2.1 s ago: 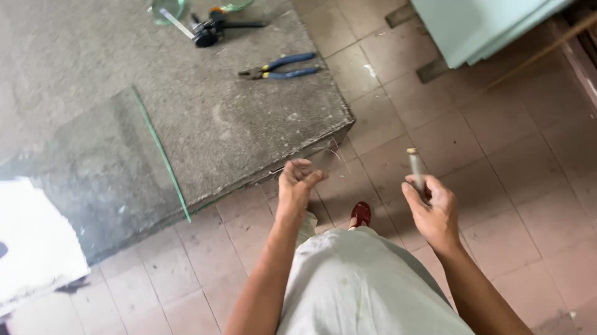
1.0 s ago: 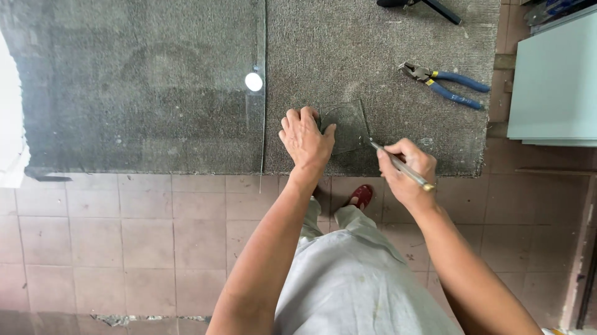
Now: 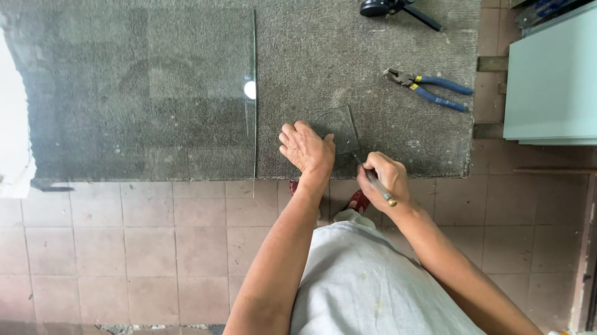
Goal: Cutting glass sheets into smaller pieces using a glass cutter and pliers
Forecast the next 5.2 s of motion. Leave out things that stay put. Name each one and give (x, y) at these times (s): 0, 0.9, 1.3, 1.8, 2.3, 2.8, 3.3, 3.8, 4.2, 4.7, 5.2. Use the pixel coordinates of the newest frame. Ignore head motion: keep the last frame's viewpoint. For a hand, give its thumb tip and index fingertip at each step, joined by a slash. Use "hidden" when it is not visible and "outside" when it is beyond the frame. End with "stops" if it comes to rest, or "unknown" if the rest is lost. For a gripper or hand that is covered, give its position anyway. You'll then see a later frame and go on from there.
small clear glass piece, trimmed to a disc: (332, 131) (338, 131) (443, 167) (470, 197) (474, 209) (472, 202) (471, 198) (362, 117) outside outside outside
pen-style glass cutter with brass end: (375, 181) (428, 238) (478, 240) (503, 251) (503, 254) (526, 260) (514, 241) (442, 217) (392, 143) (373, 119) (358, 98)
left hand: (330, 139)/(309, 132) (341, 133)/(315, 125) (443, 180)/(436, 179) (478, 196)/(467, 196) (486, 199)/(477, 199) (481, 194)/(472, 195) (484, 200)/(477, 190) (364, 118)/(371, 123) outside outside outside
right hand: (362, 169)/(366, 171) (426, 243)/(416, 263) (486, 248)/(476, 247) (512, 262)/(504, 259) (516, 266)/(507, 266) (539, 266)/(525, 268) (521, 253)/(512, 250) (445, 229)/(442, 231) (395, 153)/(399, 150) (381, 135)/(379, 125) (383, 127)/(378, 114)

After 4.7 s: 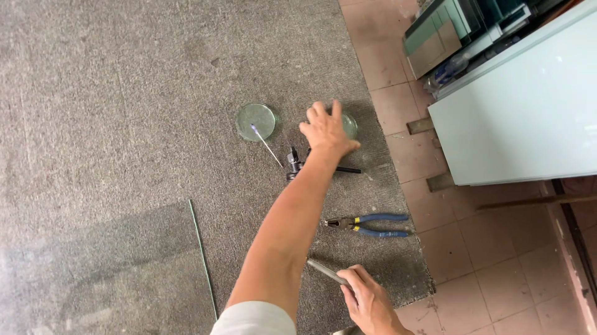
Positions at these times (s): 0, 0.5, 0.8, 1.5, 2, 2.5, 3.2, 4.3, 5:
pen-style glass cutter with brass end: (331, 274) (311, 254) (299, 244) (299, 236) stops
black circle glass cutter with orange knob: (299, 165) (299, 165) (299, 165) (309, 158) (285, 214) (156, 318) (170, 245) (177, 226) (175, 225)
left hand: (360, 146)/(336, 101) (358, 143)/(345, 111) (369, 202)/(343, 168) outside outside outside/(138, 301) (173, 256)/(145, 224) (161, 236)/(158, 216) (159, 233)/(160, 216)
right hand: (343, 288)/(338, 278) (343, 280)/(333, 269) (329, 267)/(324, 251) (336, 171)/(338, 162) (311, 241)/(319, 238) (197, 332)/(206, 329) (200, 254)/(203, 250) (241, 216)/(248, 217) (240, 212)/(246, 215)

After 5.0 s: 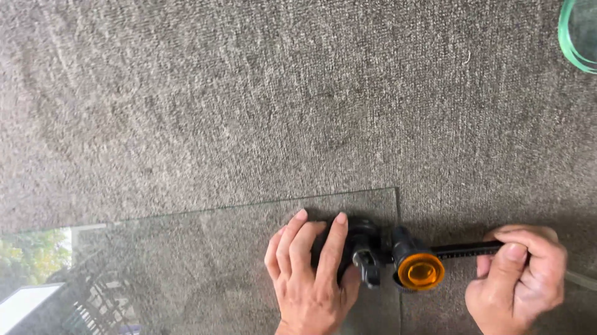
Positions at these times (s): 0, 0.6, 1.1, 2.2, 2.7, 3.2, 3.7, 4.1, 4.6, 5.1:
black circle glass cutter with orange knob: (392, 256) (396, 246) (374, 232) (397, 249) (342, 327) outside (397, 227) (407, 246) (387, 251) (394, 227)
left hand: (349, 257)/(342, 218) (380, 276)/(344, 226) (367, 274)/(339, 231) (363, 262)/(351, 218) (282, 297)/(293, 295) outside/(289, 315) (377, 249)/(361, 204) (383, 252)/(361, 213) (384, 245)/(359, 207) (382, 247)/(359, 208)
right hand: (519, 244)/(506, 238) (517, 232)/(502, 225) (415, 97)/(417, 81) (506, 252)/(505, 239) (479, 331)/(477, 314) (521, 317)/(508, 306) (513, 235)/(510, 223) (514, 284)/(540, 274) (368, 257)/(385, 247) (369, 198)/(400, 216)

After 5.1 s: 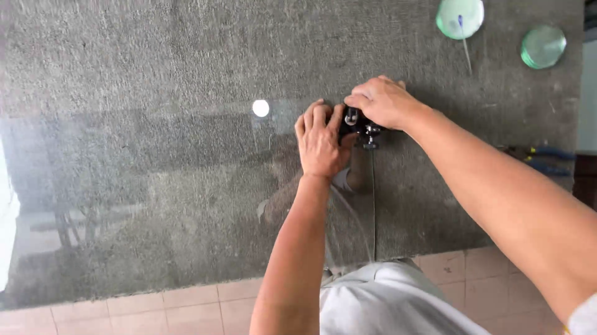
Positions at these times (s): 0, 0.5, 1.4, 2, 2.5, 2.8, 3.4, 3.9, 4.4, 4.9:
thin oil swab with purple tip: (465, 45) (465, 45) (465, 45) (460, 46) (393, 111) (381, 98) (343, 109) (330, 143) (372, 143) (471, 59)
left hand: (355, 142)/(342, 109) (357, 138)/(369, 108) (360, 134)/(357, 123) (284, 146)/(250, 129) (258, 141)/(223, 132) (260, 139)/(223, 130) (259, 140)/(220, 130) (262, 143)/(222, 133) (263, 143)/(224, 133) (268, 141)/(231, 131)
right hand: (348, 100)/(364, 114) (412, 156)/(417, 147) (405, 167)/(414, 152) (463, 72)/(469, 71) (414, 106)/(404, 109) (409, 92)/(397, 97) (368, 120)/(377, 130) (341, 167)/(340, 169) (379, 165)/(379, 166) (474, 91)/(472, 94)

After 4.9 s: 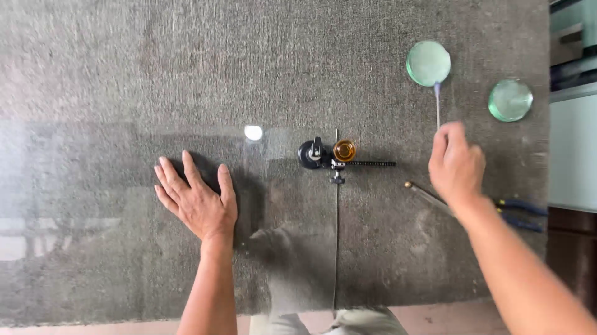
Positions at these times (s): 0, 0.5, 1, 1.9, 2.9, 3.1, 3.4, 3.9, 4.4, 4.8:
black circle glass cutter with orange knob: (331, 156) (331, 156) (335, 161) (310, 167) (284, 205) (294, 164) (305, 143) (332, 151) (332, 157) (331, 162)
thin oil swab with purple tip: (437, 107) (416, 101) stops
left hand: (223, 169)/(185, 155) (239, 169)/(197, 151) (253, 160)/(211, 142) (236, 170)/(191, 150) (218, 170)/(164, 157) (217, 171)/(162, 158) (212, 172)/(159, 158) (222, 170)/(168, 155) (229, 170)/(172, 153) (254, 175)/(207, 149)
right hand: (441, 138)/(440, 141) (420, 142)/(424, 137) (383, 159)/(385, 154) (297, 213)/(308, 221) (307, 209)/(256, 179) (304, 201)/(258, 182) (281, 136)/(279, 79) (358, 143)/(388, 118) (350, 164)/(386, 149) (363, 151)/(386, 140)

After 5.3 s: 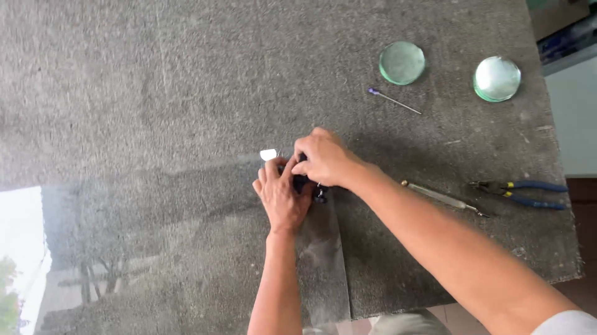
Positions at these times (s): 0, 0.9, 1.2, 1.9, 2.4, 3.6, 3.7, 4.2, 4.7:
pen-style glass cutter with brass end: (444, 198) (432, 200) (356, 183) (345, 175) (412, 153) (418, 161) stops
black circle glass cutter with orange knob: (309, 180) (268, 95) (267, 102) (267, 102) (265, 104) (325, 221) (324, 222) (325, 219) (328, 215)
left hand: (313, 189)/(299, 157) (269, 108)/(254, 97) (244, 145)/(205, 128) (216, 209)/(178, 206) (273, 128)/(238, 100) (320, 232)/(311, 207) (321, 230)/(307, 204) (319, 226)/(303, 201) (325, 225)/(305, 200)
right hand: (292, 171)/(298, 162) (445, 213)/(448, 204) (372, 196)/(373, 188) (360, 178)/(360, 173) (419, 163)/(424, 156) (374, 213)/(377, 219) (372, 213)/(375, 216) (382, 205)/(385, 205) (386, 205)/(387, 204)

